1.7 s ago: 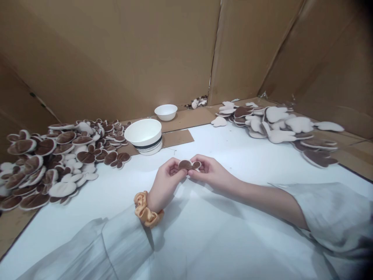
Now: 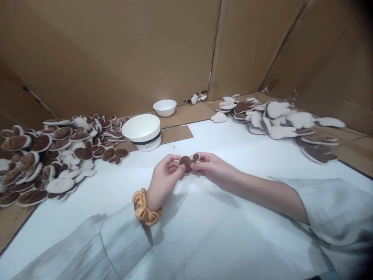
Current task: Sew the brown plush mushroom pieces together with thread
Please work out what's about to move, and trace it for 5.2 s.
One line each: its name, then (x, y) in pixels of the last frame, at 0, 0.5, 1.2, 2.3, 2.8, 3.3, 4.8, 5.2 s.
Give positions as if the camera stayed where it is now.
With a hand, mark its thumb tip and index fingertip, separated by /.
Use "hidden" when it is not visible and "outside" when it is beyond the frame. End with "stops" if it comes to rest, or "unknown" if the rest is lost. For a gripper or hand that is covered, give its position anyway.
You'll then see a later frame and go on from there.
left hand: (187, 165)/(184, 161) (188, 166)/(184, 165) (189, 163)/(186, 165) (183, 159)/(186, 166) (186, 162)/(187, 169) (182, 159)/(181, 159) (187, 164)/(186, 161) (186, 163)/(186, 165)

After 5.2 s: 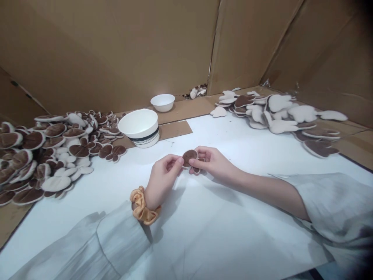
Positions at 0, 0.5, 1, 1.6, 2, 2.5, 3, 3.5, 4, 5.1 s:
brown plush bunny-shaped piece: (190, 159) (190, 161) (190, 158) (189, 159) (189, 160) (184, 156) (183, 158) (182, 158) (181, 162) (184, 173)
left hand: (185, 159)/(185, 161) (184, 163)/(185, 169) (184, 160)/(182, 171) (190, 166)/(190, 168) (190, 167)/(185, 158) (183, 162)/(179, 145) (182, 162)/(185, 151) (181, 162)/(182, 151) (184, 164)/(182, 155) (186, 165)/(183, 159)
right hand: (188, 162)/(190, 162) (188, 164)/(196, 162) (188, 160)/(196, 161) (188, 162)/(193, 163) (189, 162)/(192, 162) (189, 165)/(189, 156) (192, 164)/(189, 155) (193, 156)/(189, 149) (190, 158)/(188, 158) (191, 163)/(190, 165)

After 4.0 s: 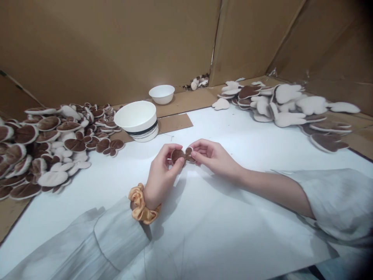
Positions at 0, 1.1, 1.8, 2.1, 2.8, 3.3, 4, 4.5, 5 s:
brown plush bunny-shaped piece: (181, 156) (184, 168) (186, 163) (185, 157) (185, 157) (186, 157) (183, 158) (183, 156) (190, 162)
left hand: (183, 159)/(182, 149) (186, 160)/(183, 153) (189, 158)/(187, 154) (186, 153)/(182, 148) (184, 153)/(185, 150) (185, 154)/(182, 150) (187, 156)/(177, 153) (183, 152)/(175, 150) (188, 156)/(190, 152)
right hand: (190, 153)/(188, 152) (191, 158)/(190, 160) (192, 147)/(188, 150) (189, 156)/(187, 156) (193, 146)/(197, 153) (194, 148)/(192, 150) (194, 154)/(194, 159) (194, 153)/(194, 157) (190, 155)/(192, 158)

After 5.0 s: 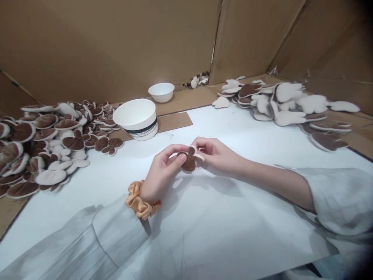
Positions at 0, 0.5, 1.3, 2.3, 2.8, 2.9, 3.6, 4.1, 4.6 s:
brown plush bunny-shaped piece: hidden hidden hidden hidden (3, 158) (5, 157) (45, 143) (72, 144) (65, 146)
left hand: (188, 155)/(190, 151) (193, 166)/(189, 150) (192, 161)/(185, 150) (12, 150)/(14, 150) (10, 159)/outside (9, 159)/outside (40, 148)/(31, 139) (68, 149)/(65, 137) (64, 151)/(63, 142)
right hand: (189, 154)/(191, 157) (192, 162)/(195, 166) (197, 163)/(199, 169) unknown

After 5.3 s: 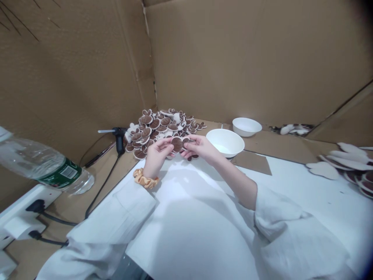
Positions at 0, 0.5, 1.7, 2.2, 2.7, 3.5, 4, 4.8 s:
left hand: (175, 146)/(175, 139) (176, 146)/(174, 142) (179, 149)/(176, 146) (176, 148)/(172, 144) (176, 148)/(172, 144) (174, 147)/(170, 144) (175, 148)/(170, 145) (176, 149)/(175, 145)

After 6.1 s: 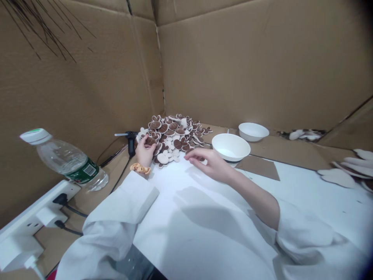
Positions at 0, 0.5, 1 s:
right hand: (191, 160)/(186, 162) (232, 194)/(225, 196) (303, 241)/(292, 236)

